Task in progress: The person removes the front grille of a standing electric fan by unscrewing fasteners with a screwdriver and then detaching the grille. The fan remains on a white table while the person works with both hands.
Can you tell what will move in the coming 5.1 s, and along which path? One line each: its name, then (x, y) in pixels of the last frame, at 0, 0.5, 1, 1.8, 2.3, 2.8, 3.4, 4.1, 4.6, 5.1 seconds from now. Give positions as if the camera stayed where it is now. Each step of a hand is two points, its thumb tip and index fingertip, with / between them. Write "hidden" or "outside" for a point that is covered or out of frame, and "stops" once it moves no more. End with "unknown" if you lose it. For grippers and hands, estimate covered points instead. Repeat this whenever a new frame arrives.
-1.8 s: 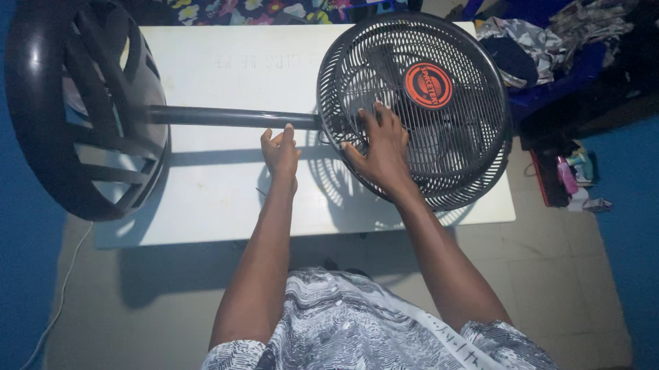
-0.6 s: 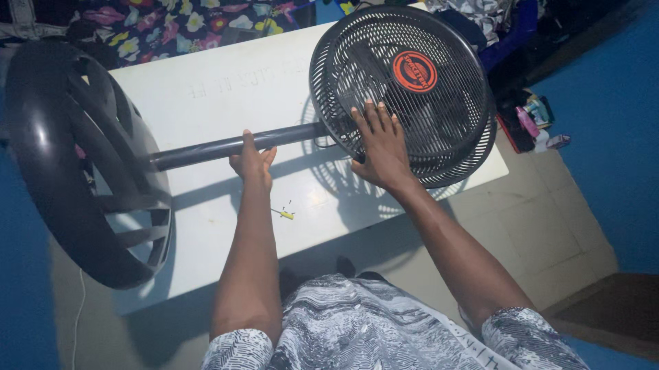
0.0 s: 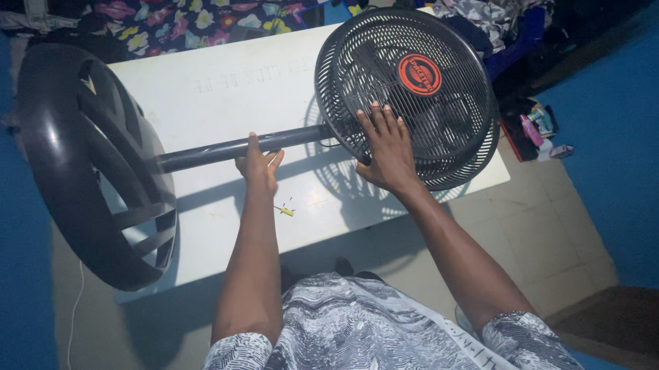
black front fan grille with orange logo: (409, 90) (412, 89) (410, 89) (409, 90) (401, 99) (403, 101) (404, 104) (414, 104) (416, 101) (418, 83)
left hand: (253, 135)/(245, 153) (261, 136)/(243, 154) (278, 141)/(273, 149) (314, 139)/(314, 141) (338, 120)/(308, 110) (353, 133)/(300, 125) (351, 135)/(308, 124) (360, 137)/(337, 135) (357, 136)/(320, 130) (336, 127)/(315, 129)
right hand: (360, 168)/(362, 111) (356, 162)/(362, 108) (351, 159)/(364, 108) (360, 144)/(385, 105) (440, 142)/(476, 124) (460, 148)/(475, 151) (465, 150)/(481, 150) (478, 151)/(493, 149) (487, 153)/(500, 149) (500, 133)/(507, 134)

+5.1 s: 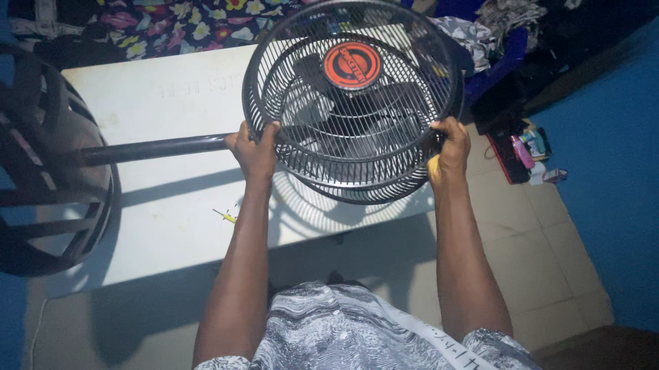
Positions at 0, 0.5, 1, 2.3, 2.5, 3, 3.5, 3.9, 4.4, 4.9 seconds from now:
black front fan grille with orange logo: (352, 78) (314, 66) (278, 52) (256, 55) (256, 49) (217, 12) (148, 23) (129, 45) (136, 55) (184, 73)
left hand: (275, 125)/(259, 129) (270, 116)/(237, 118) (216, 129)/(233, 129) (208, 148)/(217, 162) (205, 150)/(209, 162) (201, 99)/(185, 96) (171, 40)/(146, 54) (169, 96)/(155, 97) (171, 118)/(161, 116) (196, 128)/(176, 132)
right hand: (439, 124)/(446, 124) (396, 117)/(404, 128) (367, 112)/(373, 120) (347, 105)/(350, 113) (344, 97)/(353, 101) (295, 42)/(329, 23) (210, 100)/(189, 63) (194, 124)/(185, 82) (236, 101)/(233, 110) (266, 106)/(264, 111)

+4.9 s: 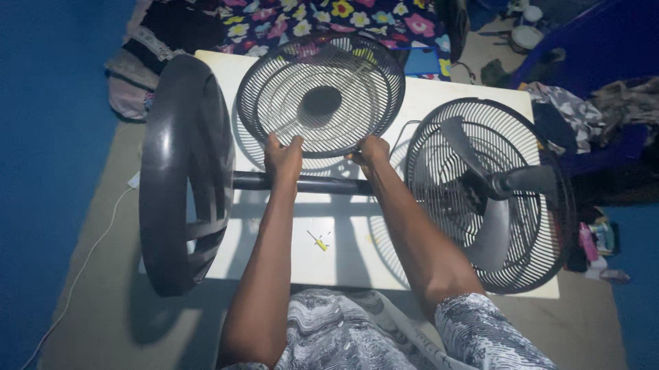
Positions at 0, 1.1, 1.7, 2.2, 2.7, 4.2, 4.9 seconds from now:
black front fan grille with orange logo: (320, 98) (316, 105) (309, 107) (290, 111) stops
left hand: (300, 142)/(277, 137) (315, 146)/(296, 132) (312, 145)/(293, 131) (310, 146)/(294, 132) (311, 146)/(299, 128) (319, 191)/(303, 175) (315, 175)/(302, 158)
right hand: (362, 136)/(357, 140) (356, 146)/(357, 150) (357, 142)/(363, 144) (355, 142)/(369, 136) (347, 135)/(359, 127) (365, 173)/(368, 161) (359, 169)/(365, 159)

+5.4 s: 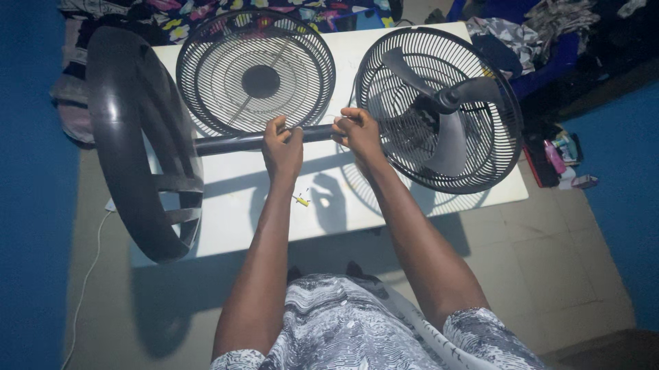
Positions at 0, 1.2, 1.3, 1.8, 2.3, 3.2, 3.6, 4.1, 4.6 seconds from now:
left hand: (299, 129)/(283, 117) (300, 126)/(283, 113) (300, 125)/(283, 113) (301, 126)/(286, 113) (302, 124)/(286, 111) (302, 122)/(286, 108) (302, 122)/(286, 107) stops

